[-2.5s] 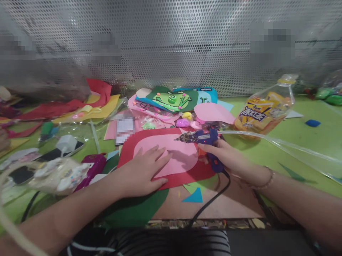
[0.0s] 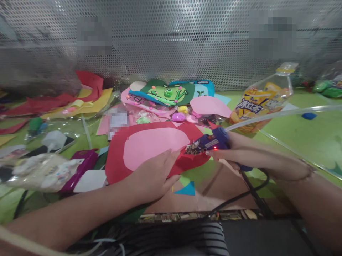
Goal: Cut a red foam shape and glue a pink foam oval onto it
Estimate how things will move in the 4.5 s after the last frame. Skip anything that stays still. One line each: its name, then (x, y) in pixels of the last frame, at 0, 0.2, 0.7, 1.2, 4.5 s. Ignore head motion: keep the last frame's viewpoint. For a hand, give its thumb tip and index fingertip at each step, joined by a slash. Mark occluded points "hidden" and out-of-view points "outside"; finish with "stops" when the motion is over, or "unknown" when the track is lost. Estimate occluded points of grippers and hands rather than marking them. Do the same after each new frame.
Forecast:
blue hot glue gun with clear glue stick: (211, 142) (208, 145) (210, 144) (212, 142) (207, 130)
red foam shape with pink foam oval: (156, 149) (156, 149) (156, 149) (156, 149) (176, 153)
left hand: (176, 176)/(178, 153) (177, 176)/(180, 154) (177, 176)/(179, 153) (177, 176)/(181, 154) (149, 161)/(148, 173)
right hand: (207, 152)/(212, 150) (202, 157)/(203, 154) (204, 156)/(204, 153) (206, 152)/(205, 150) (198, 139)/(207, 148)

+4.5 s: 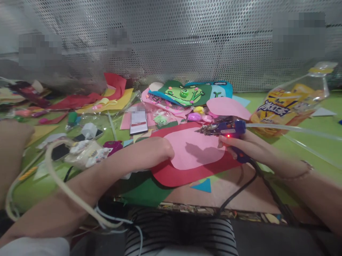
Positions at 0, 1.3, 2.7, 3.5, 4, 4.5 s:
blue hot glue gun with clear glue stick: (227, 129) (210, 183) (214, 203) (237, 176) (247, 124) (267, 112)
red foam shape with pink foam oval: (194, 149) hidden (203, 154) (203, 155) (201, 155) (200, 155)
right hand: (217, 137)/(225, 147) (214, 189)/(213, 185) (234, 193)/(224, 199) (235, 184)/(229, 181) (230, 131)/(231, 142) (255, 112)/(248, 122)

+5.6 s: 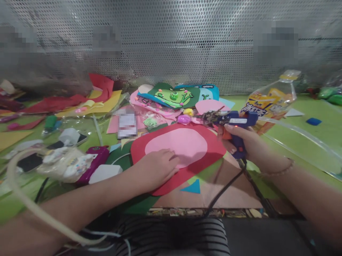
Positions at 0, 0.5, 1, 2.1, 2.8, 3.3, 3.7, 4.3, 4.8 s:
blue hot glue gun with clear glue stick: (235, 122) (217, 158) (203, 170) (202, 169) (208, 165) (212, 163) (210, 162) (209, 161) (207, 162)
left hand: (177, 168)/(176, 165) (172, 167)/(171, 172) (166, 167)/(171, 172) (166, 168)/(171, 173) (165, 168)/(169, 174) (164, 168)/(166, 175) (165, 168)/(169, 174) (166, 168)/(170, 173) (169, 159)/(176, 157)
right hand: (224, 127)/(223, 137) (217, 173)/(210, 174) (204, 179)/(205, 178) (201, 180)/(204, 179) unknown

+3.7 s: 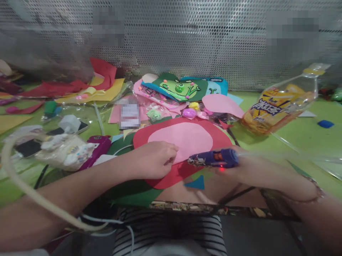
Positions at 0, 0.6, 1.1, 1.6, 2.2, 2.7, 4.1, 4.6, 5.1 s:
blue hot glue gun with clear glue stick: (216, 159) (215, 158) (213, 158) (218, 160) (233, 145) (237, 129) (190, 149) (183, 144) (186, 148)
left hand: (169, 161)/(172, 168) (169, 162)/(172, 167) (173, 153)/(180, 152) (176, 161)/(181, 165) (176, 162)/(180, 169) (189, 184)/(195, 156) (204, 178)/(197, 173) (198, 168)/(187, 179) (199, 171)/(186, 191)
right hand: (216, 166)/(213, 166) (214, 167)/(212, 171) (211, 168)/(205, 168) (217, 171)/(206, 167) (223, 155)/(209, 145) (221, 137)/(232, 152) (207, 153)/(191, 160) (212, 149)/(216, 166) (209, 156)/(212, 165)

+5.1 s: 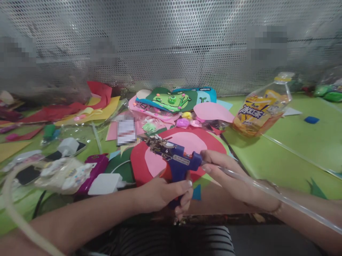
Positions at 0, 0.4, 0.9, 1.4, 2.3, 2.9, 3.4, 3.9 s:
right hand: (201, 165)/(207, 174) (204, 167)/(208, 175) (200, 163)/(214, 175) (202, 162)/(212, 177) (206, 173)/(215, 176) (210, 173)/(217, 185) (208, 173)/(216, 185) (197, 180)/(201, 171)

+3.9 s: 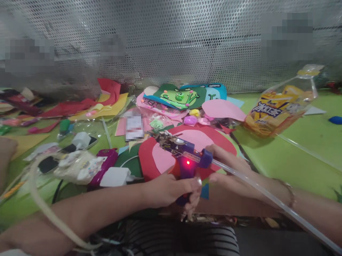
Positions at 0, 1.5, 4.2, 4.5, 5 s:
blue hot glue gun with clear glue stick: (188, 155) (242, 131) (217, 169) (214, 170) (211, 173)
left hand: (204, 181)/(193, 200) (186, 169)/(186, 171) (172, 169)/(176, 153) stops
right hand: (207, 179)/(211, 170) (244, 130)/(233, 136) (218, 182)/(216, 187) unknown

